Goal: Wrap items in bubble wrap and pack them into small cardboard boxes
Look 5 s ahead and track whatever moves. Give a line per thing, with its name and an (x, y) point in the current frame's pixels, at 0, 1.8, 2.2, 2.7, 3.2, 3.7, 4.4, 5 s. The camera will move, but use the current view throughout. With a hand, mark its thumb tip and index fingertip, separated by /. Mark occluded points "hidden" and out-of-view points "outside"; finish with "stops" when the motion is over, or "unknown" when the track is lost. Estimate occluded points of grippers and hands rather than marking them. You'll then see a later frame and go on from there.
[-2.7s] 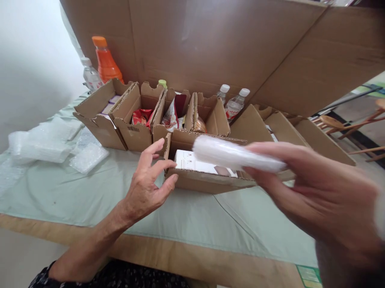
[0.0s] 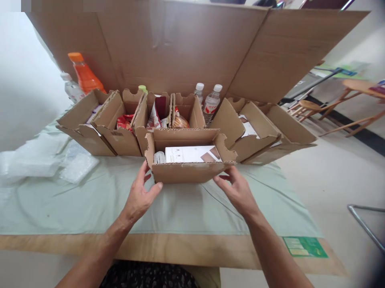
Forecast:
bubble wrap piece: (159, 158) (198, 166) (218, 156) hidden hidden hidden hidden hidden
cardboard box with white carton: (188, 160) (239, 201) (249, 194) (240, 175) (233, 164) (228, 157) (217, 131) (213, 125)
cardboard box with cracker bag: (186, 114) (186, 114) (186, 114) (186, 114) (186, 114) (186, 114) (186, 114) (188, 129)
left hand: (160, 181)/(151, 160) (191, 197)/(183, 169) (200, 196)/(191, 170) (201, 206)/(200, 178) (200, 210)/(205, 183) (196, 206)/(202, 180) (195, 205)/(198, 179) (186, 191)/(183, 173)

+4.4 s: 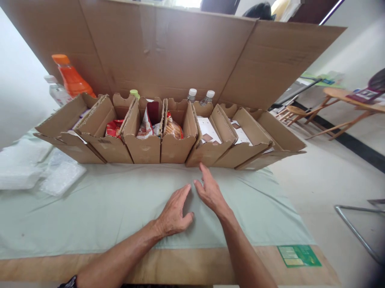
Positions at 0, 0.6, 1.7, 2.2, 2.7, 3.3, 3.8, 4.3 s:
cardboard box with white carton: (209, 138) (206, 124) stops
cardboard box with cracker bag: (179, 134) (180, 135) (211, 174) (204, 173) stops
bubble wrap piece: (63, 178) (63, 178) (63, 178) (62, 176) (114, 212) (154, 244) (172, 268) (160, 227)
left hand: (189, 215)/(191, 186) (178, 201)/(176, 181) (171, 214)/(163, 182) (68, 187)/(65, 176) (93, 218)/(101, 215) (130, 245)/(121, 206) (141, 243)/(140, 249) (121, 215)/(123, 202)
right hand: (197, 180)/(197, 164) (181, 152)/(178, 151) (232, 191)/(228, 179) (210, 215)/(216, 198) (188, 232)/(190, 213) (172, 250)/(164, 245) (207, 268)/(198, 274) (202, 221)/(202, 210)

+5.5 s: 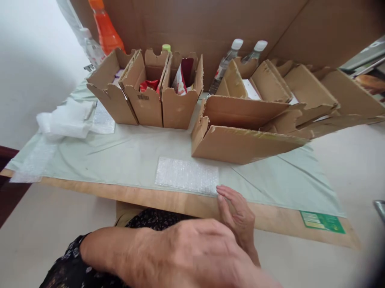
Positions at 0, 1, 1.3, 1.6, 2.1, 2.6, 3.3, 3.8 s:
bubble wrap piece: (187, 176) (166, 170) (166, 170) (164, 165) (165, 168) (163, 169) (164, 168) (162, 182)
right hand: (221, 195)/(216, 190) (190, 199)/(189, 186) (194, 197)/(181, 189) (177, 186)/(170, 187) (184, 186)/(178, 181) (173, 185)/(165, 184) (171, 180)/(165, 177) (174, 183)/(168, 181)

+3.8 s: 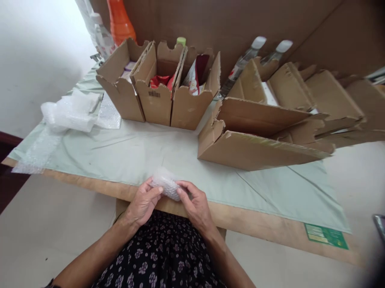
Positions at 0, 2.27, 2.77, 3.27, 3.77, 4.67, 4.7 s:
cardboard box with cracker bag: (262, 136) (262, 136) (228, 165) (229, 170) (226, 174) (219, 137) (220, 136)
bubble wrap piece: (167, 185) (234, 125) (196, 146) (198, 147) (190, 158) (193, 150) (193, 150)
left hand: (164, 184)/(164, 177) (213, 156)/(207, 122) (185, 179)/(173, 153) (189, 182)/(181, 156) (180, 197)/(171, 171) (193, 210)/(208, 192) (194, 210)/(208, 192)
right hand: (179, 188)/(173, 184) outside/(383, 156) (252, 191)/(256, 175) (243, 210)/(252, 195) (243, 198)/(256, 184) (243, 138)/(243, 123) (243, 138)/(243, 122)

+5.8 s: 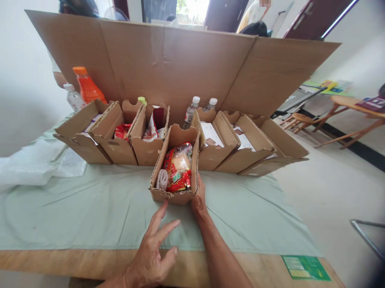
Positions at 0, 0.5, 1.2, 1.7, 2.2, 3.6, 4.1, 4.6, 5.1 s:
cardboard box with cracker bag: (177, 165) (182, 143) (175, 131) stops
bubble wrap piece: (162, 179) (171, 148) hidden hidden hidden hidden hidden hidden hidden
cardboard box with red-white pouch: (150, 136) (150, 136) (150, 136) (150, 135) (137, 158) (200, 169) stops
bubble wrap piece: (72, 164) (72, 164) (72, 164) (72, 164) (72, 164) (72, 164) (70, 159) (66, 160) (95, 208)
left hand: (168, 246)/(180, 223) (185, 200)/(189, 182) (134, 205)/(139, 196) (129, 207)/(135, 198) (122, 203)/(120, 188) (103, 191)/(107, 183) (73, 174)/(78, 174) (72, 177)/(75, 174) (115, 228)/(121, 227)
right hand: (190, 176)/(188, 166) (196, 172)/(192, 169) (188, 175)/(187, 173) (158, 151)/(156, 133) (156, 185)/(151, 187) (208, 210)/(216, 196) (210, 206)/(216, 196) (208, 208)/(212, 197) (196, 222)/(196, 212)

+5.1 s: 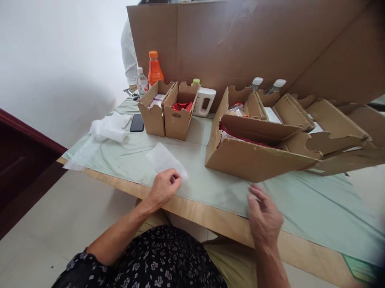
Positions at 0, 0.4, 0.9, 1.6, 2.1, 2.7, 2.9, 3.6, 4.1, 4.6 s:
bubble wrap piece: (167, 162) (194, 187) (200, 193) (190, 182) (189, 174) (189, 174) (188, 177) (189, 176) (188, 184) (185, 187)
left hand: (178, 180)/(181, 181) (172, 170)/(174, 164) (174, 171)/(176, 167) (185, 162)/(190, 154) (175, 186)/(179, 181) (176, 192)/(182, 185) (176, 191)/(182, 188) (176, 189)/(182, 181) (179, 182)/(181, 177) (186, 193)/(177, 176)
right hand: (250, 193)/(248, 187) (219, 191)/(222, 184) (222, 204)/(220, 199) (193, 214)/(189, 200) (202, 206)/(203, 193) (193, 195)/(187, 193) (194, 194)/(188, 193) (194, 191)/(189, 189) (194, 196)/(193, 188) (196, 194)/(191, 191)

